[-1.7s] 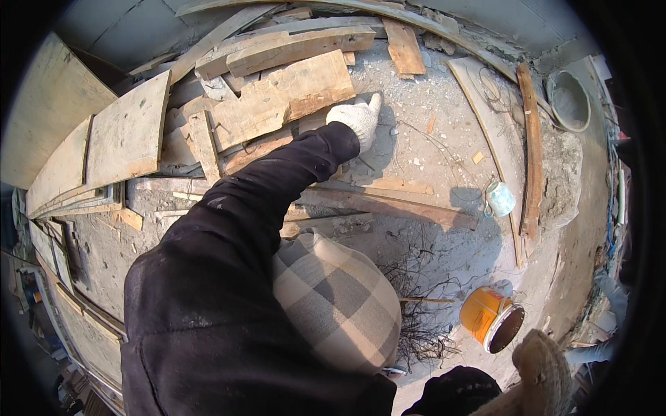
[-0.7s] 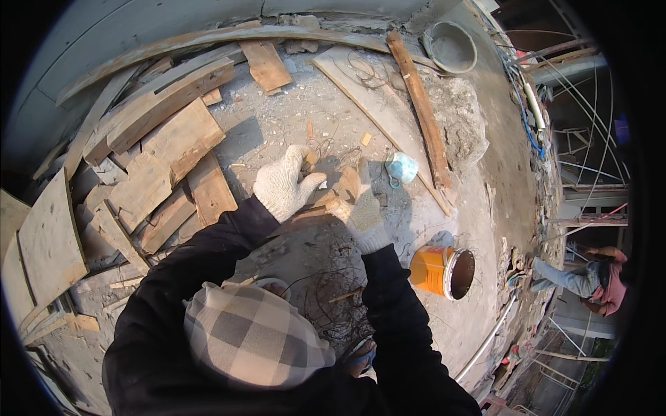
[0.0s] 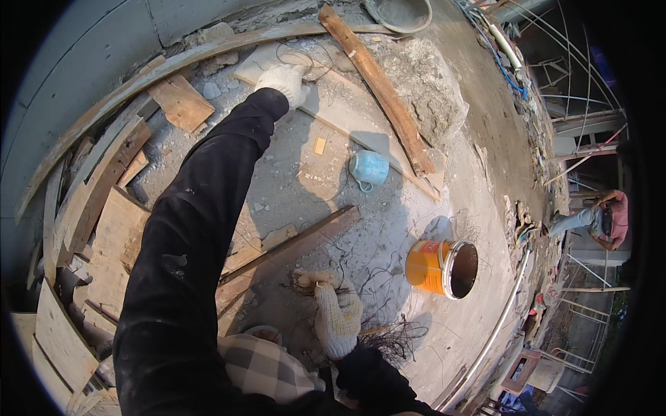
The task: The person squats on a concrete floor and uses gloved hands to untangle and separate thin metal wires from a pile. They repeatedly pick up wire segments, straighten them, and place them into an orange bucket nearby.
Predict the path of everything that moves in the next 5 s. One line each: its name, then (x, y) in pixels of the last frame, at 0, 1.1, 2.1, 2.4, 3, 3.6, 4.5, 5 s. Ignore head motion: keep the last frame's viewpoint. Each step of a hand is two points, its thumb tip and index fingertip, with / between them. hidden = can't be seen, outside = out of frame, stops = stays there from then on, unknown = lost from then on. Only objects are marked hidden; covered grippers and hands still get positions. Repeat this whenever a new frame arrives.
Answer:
round loop of dark wire: (307, 60) (289, 65) (502, 275) (532, 335) (492, 350) (448, 360) stops
small tangle of rusty wire: (468, 227) (468, 227) (468, 227) (468, 227) (468, 227) (498, 313) (452, 376) (452, 376)
thin bent wire strand: (304, 285) hidden (438, 376) (429, 384) stops
left hand: (307, 89)/(302, 72) (303, 91)/(286, 68) unknown
right hand: (320, 287)/(312, 277) (507, 380)/(499, 371) (433, 375)/(448, 368) (444, 378)/(451, 376) (480, 258)/(504, 245) (478, 334)/(487, 328) (460, 386)/(459, 383) (466, 349)/(466, 347)

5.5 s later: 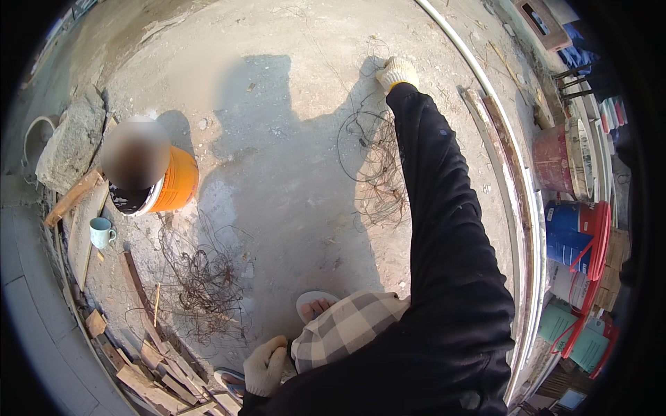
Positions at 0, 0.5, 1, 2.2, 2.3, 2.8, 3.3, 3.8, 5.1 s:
thin wire twisted around a nail: (381, 58) (309, 218) (279, 265) (298, 268) (300, 270) (295, 263) (280, 277) (278, 281) (283, 297)
left hand: (283, 350)/(281, 337) (295, 243)/(300, 216) (270, 283)/(275, 259) (304, 288)/(286, 263) (304, 283)/(288, 258) (275, 281)/(276, 258) (264, 283)/(260, 260) (267, 290)/(270, 257) (275, 299)/(267, 264)
right hand: (382, 66)/(386, 64) (322, 224)/(316, 207) (321, 238)/(315, 221) (319, 253)/(315, 243) (316, 255)/(313, 243) (321, 237)/(317, 237) (294, 288)/(288, 255) (301, 279)/(286, 269) (296, 311)/(306, 288)

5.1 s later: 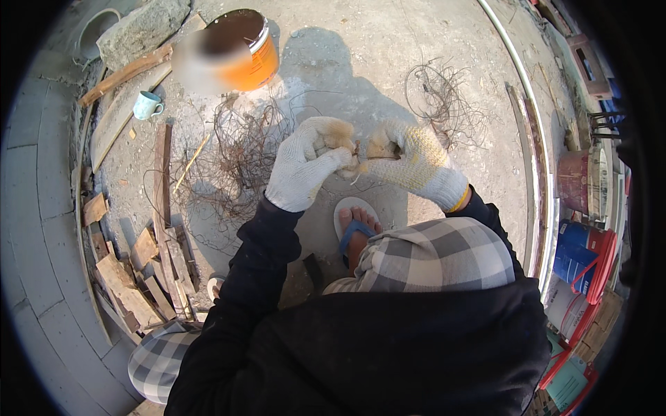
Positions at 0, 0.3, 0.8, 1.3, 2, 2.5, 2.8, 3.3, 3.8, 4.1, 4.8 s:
thin wire twisted around a nail: (357, 152) (359, 156) (357, 161) (359, 159) (362, 155) (357, 154) (358, 154) (357, 154) (358, 158) (368, 163) (367, 156)
left hand: (345, 155)/(347, 123) (349, 171)/(362, 133) (353, 176)/(352, 143) (351, 174)/(354, 167) (356, 176)/(354, 134) (348, 177)/(349, 139) (349, 176)/(347, 140) (351, 166)/(341, 133) (347, 158)/(343, 126) (358, 165)/(352, 134) (359, 173)/(359, 142)
right hand: (363, 171)/(375, 157) (362, 173)/(383, 161) (363, 171)/(373, 158) (364, 169)/(369, 154) (376, 166)/(372, 152) (382, 158)/(379, 147) (383, 158)/(382, 147) (383, 190)/(374, 176) (373, 195)/(366, 174) (381, 174)/(374, 155) (378, 155)/(374, 143)

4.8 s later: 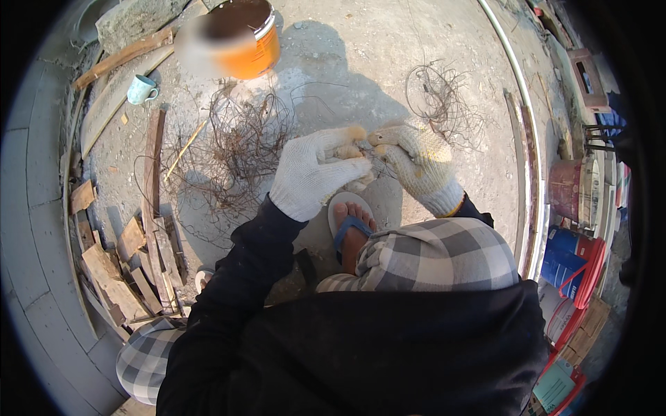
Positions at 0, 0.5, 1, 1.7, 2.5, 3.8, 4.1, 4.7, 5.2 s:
thin wire twisted around a nail: (368, 150) (368, 151) (374, 151) (373, 173) (370, 148) (371, 147) (368, 146) (368, 141) (373, 141)
left hand: (361, 167)/(361, 136) (375, 170)/(360, 133) (374, 174)/(367, 140) (348, 156)/(374, 186) (358, 155)/(359, 146) (331, 134)/(362, 140) (333, 132)/(365, 132) (362, 155)/(353, 133) (367, 161)/(368, 141)
right hand: (380, 150)/(376, 137) (378, 150)/(374, 141) (381, 150)/(378, 140) (380, 162)/(376, 145) (377, 157)/(375, 144) (387, 145)/(383, 135) (383, 143)/(380, 133) (386, 147)/(384, 118) (379, 155)/(375, 132)

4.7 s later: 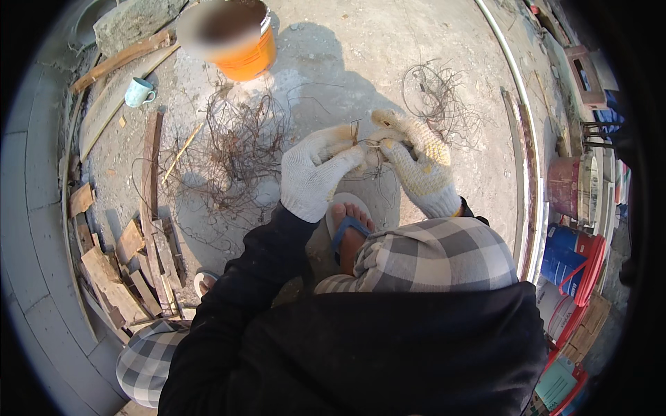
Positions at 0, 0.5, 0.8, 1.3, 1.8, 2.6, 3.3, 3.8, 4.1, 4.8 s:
thin wire twisted around a nail: (364, 140) (369, 141) (366, 145) (356, 157) (361, 154) (370, 140) (370, 151) (365, 149) (370, 147) (379, 137)
left hand: (358, 155)/(349, 133) (363, 161)/(364, 141) (364, 153)/(364, 146) (353, 145)/(357, 143) (346, 148)/(356, 148) (360, 149)/(351, 112) (368, 164)/(365, 133) (358, 156)/(365, 126) (357, 150)/(359, 131) (360, 155)/(363, 138)
right hand: (383, 146)/(380, 118) (375, 155)/(371, 131) (376, 157)/(363, 137) (365, 167)/(360, 141) (366, 171)/(364, 155) (383, 143)/(374, 133) (369, 159)/(370, 132) (371, 160)/(364, 156) (376, 155)/(362, 158) (389, 145)/(373, 151)

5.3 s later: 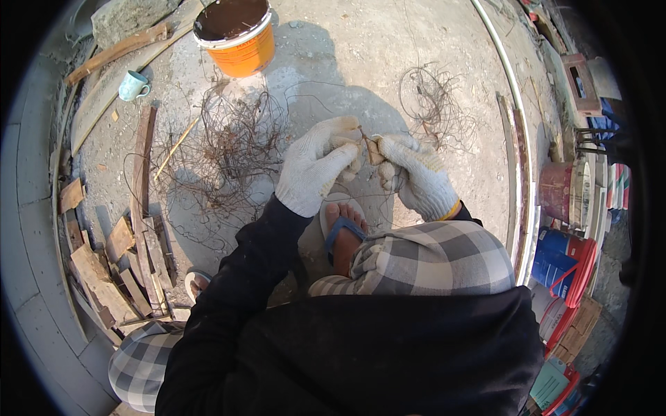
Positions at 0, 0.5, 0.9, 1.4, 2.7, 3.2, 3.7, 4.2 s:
thin wire twisted around a nail: (367, 140) (362, 145) (359, 146) (362, 151) (374, 142) (375, 137) (370, 145) (374, 153)
left hand: (351, 147)/(357, 134) (363, 159)/(356, 130) (353, 152)/(347, 121) (347, 151)/(351, 131) (359, 165)/(367, 143) (354, 159)/(363, 139) (355, 152)/(361, 146) (374, 168)/(372, 158)
right hand: (388, 141)/(372, 142) (388, 146)/(376, 134) (383, 154)/(373, 129) (376, 153)/(373, 137) (376, 153)/(373, 146) (383, 149)/(384, 133) (395, 149)/(368, 129) (388, 160)/(379, 142)

